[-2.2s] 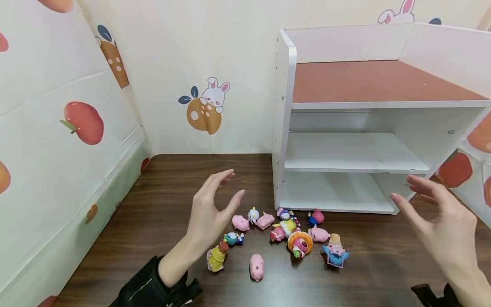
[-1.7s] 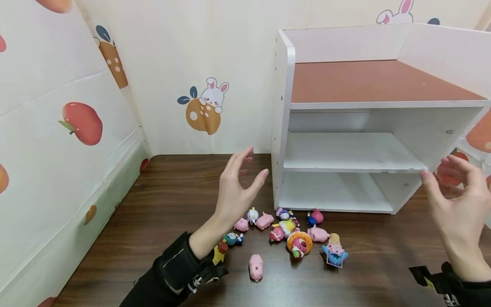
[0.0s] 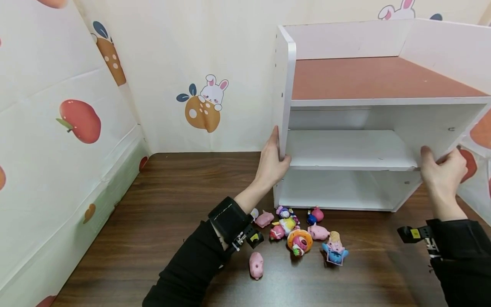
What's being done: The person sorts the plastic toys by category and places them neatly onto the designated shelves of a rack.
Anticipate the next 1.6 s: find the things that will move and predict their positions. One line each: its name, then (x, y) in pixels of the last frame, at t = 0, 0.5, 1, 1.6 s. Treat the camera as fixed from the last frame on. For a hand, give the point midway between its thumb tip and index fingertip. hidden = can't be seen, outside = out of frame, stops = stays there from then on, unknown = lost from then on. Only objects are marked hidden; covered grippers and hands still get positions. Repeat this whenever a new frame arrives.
white shelf rack with brown top: (357, 122) (358, 122) (350, 122) (322, 122)
left hand: (282, 140) (282, 141) (274, 141) (246, 143)
right hand: (436, 144) (438, 143) (427, 144) (394, 147)

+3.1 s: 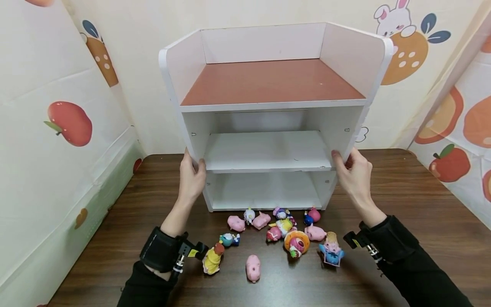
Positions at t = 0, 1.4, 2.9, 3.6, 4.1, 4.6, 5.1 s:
blue character ice cream cone toy: (331, 250) (331, 250) (331, 249) (332, 237) stops
right hand: (339, 149) (328, 227) (328, 253) (331, 236) stops

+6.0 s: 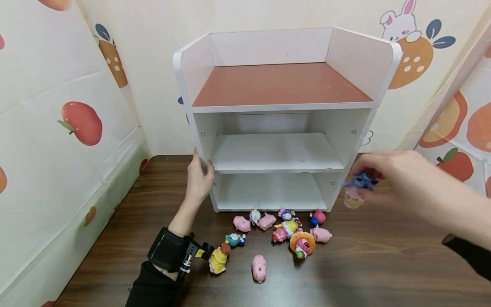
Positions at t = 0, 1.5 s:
blue character ice cream cone toy: (357, 190) (355, 70)
right hand: (354, 191) (358, 60)

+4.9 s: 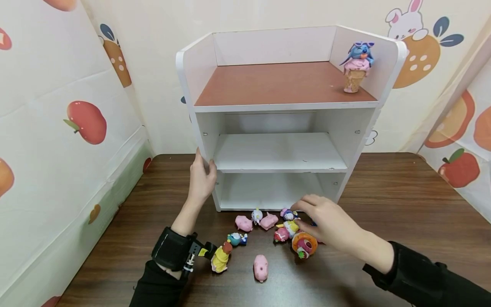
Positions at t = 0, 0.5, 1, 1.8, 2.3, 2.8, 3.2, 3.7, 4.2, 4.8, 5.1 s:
pink bear yellow ice cream cone toy: (287, 230) (287, 230) (276, 237) (282, 225) (294, 218) (301, 213) (304, 212) (309, 213) (310, 217) stops
right hand: (293, 219) (285, 230) (283, 236) (280, 230) (293, 217) (305, 206) (309, 206) (313, 206) (312, 214) (310, 216) (308, 219)

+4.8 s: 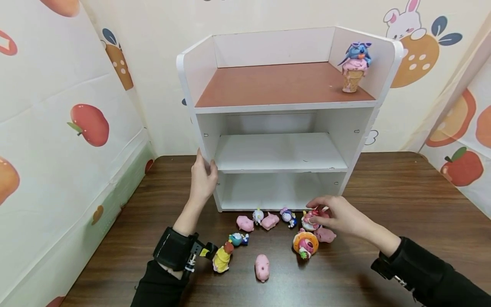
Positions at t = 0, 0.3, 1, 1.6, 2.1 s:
pink bear yellow ice cream cone toy: (311, 220) (311, 220) (310, 221) (314, 211) hidden

